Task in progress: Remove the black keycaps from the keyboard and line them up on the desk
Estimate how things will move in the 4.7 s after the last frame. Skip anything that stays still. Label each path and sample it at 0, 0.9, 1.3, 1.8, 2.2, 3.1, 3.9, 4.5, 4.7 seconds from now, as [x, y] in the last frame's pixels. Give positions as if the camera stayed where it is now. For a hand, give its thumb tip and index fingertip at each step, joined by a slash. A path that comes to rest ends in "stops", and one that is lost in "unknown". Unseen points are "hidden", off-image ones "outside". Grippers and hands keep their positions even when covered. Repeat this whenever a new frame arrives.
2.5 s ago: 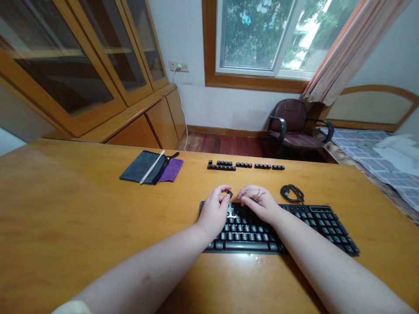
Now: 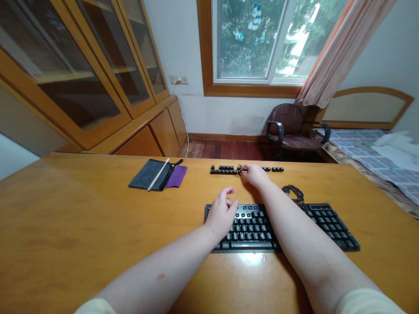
wire keycap puller: [243, 169] [243, 169] [276, 157] [262, 201] [257, 203] [270, 202] [263, 196] stops
black keycap: hidden hidden hidden hidden hidden [252, 215] [242, 204] stops
left hand: [235, 201]/[233, 190] [235, 201]/[233, 191] [236, 202]/[234, 191] [238, 206]/[241, 202] [238, 207]/[242, 203] [253, 230]/[249, 205] [241, 208]/[242, 201] [242, 208]/[243, 202] [242, 209]/[243, 204]
right hand: [243, 173]/[242, 171] [242, 174]/[241, 171] [272, 150]/[260, 153] [253, 200]/[255, 208] [246, 208]/[251, 213] [256, 195]/[262, 210] [253, 195]/[248, 200] [251, 199]/[246, 202] [251, 199]/[246, 202]

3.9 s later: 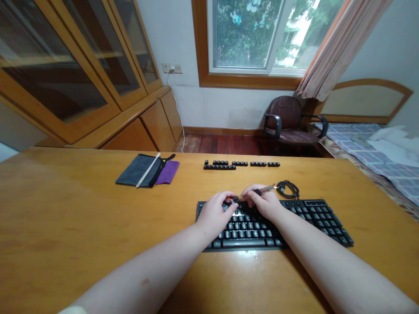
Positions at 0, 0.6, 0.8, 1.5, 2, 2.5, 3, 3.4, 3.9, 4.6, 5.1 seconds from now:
wire keycap puller: [258, 193] [256, 195] [256, 194] [255, 196] [254, 199] [253, 199] [252, 199] [253, 195] [244, 203] [249, 151] [241, 164]
black keycap: [236, 201] [235, 201] [235, 201] [234, 201] [232, 200] [232, 200] [232, 201] [231, 198] [233, 203] [244, 155] [239, 169]
left hand: [235, 205]/[236, 198] [236, 206]/[237, 199] [236, 206]/[237, 201] [236, 205]/[236, 199] [232, 200]/[236, 198] [233, 203]/[235, 200] [233, 204]/[237, 198] [229, 202]/[228, 187] [231, 207]/[232, 185] [232, 206]/[235, 195] [202, 175]/[199, 169]
right hand: [247, 192]/[242, 197] [245, 196]/[240, 199] [245, 196]/[240, 199] [243, 202]/[237, 201] [240, 205]/[236, 203] [239, 205]/[236, 205] [239, 203]/[236, 203] [245, 195]/[236, 193] [236, 208]/[232, 202] [247, 149]/[250, 147] [239, 172]/[243, 169]

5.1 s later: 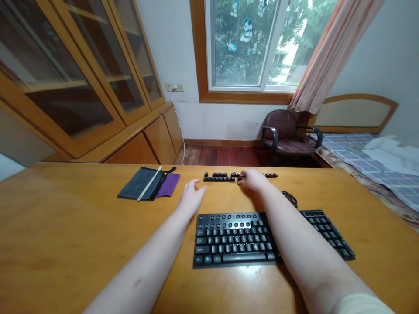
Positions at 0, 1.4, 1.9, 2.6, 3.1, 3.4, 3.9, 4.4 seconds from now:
left hand: [202, 187]/[199, 181] [200, 177]/[201, 178] stops

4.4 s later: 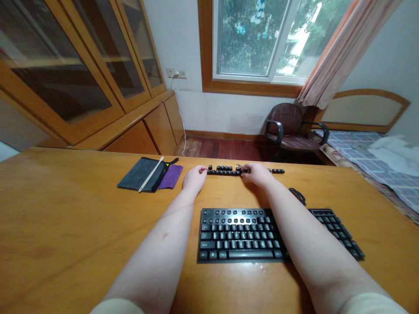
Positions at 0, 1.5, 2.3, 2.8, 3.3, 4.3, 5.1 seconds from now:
black keycap: [242, 174] [238, 179] [236, 180] [237, 181] [238, 176] stops
right hand: [243, 175]/[242, 172] [242, 182]/[239, 178] [240, 183]/[237, 179] [241, 182]/[238, 179] [240, 177]/[240, 175] stops

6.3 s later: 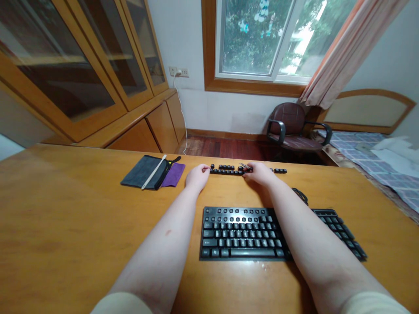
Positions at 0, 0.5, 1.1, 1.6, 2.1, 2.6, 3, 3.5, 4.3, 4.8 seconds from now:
wire keycap puller: [247, 169] [247, 169] [248, 168] [251, 164] [253, 162] [248, 169] stops
right hand: [245, 176]/[245, 172] [245, 176]/[245, 172] [245, 174]/[245, 170] [247, 167]/[247, 166] [251, 166]/[249, 165] [246, 174]/[245, 171] stops

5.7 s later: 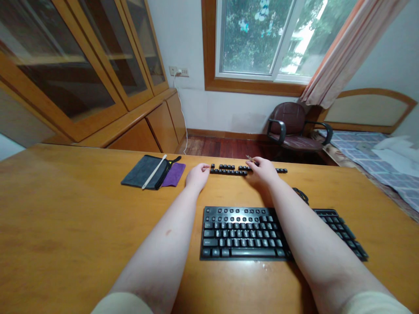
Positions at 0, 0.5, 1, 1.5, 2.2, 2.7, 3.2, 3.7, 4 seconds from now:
wire keycap puller: [253, 161] [284, 167] [268, 201] [264, 202] [265, 211] [267, 214] [268, 207] stops
left hand: [208, 170]/[209, 168] [207, 169]/[208, 168] [207, 169]/[208, 168] [206, 170]/[207, 168] [207, 170]/[208, 168] [207, 170]/[208, 168] [207, 170]/[208, 168] [202, 164]/[204, 162] [247, 199]/[246, 198]
right hand: [248, 162]/[250, 164] [288, 155]/[270, 164] [264, 201]/[261, 211] [257, 204]/[260, 211] [255, 218]/[268, 221] [255, 224]/[267, 224] [257, 215]/[264, 217] [258, 211]/[266, 216] [258, 207]/[269, 217]

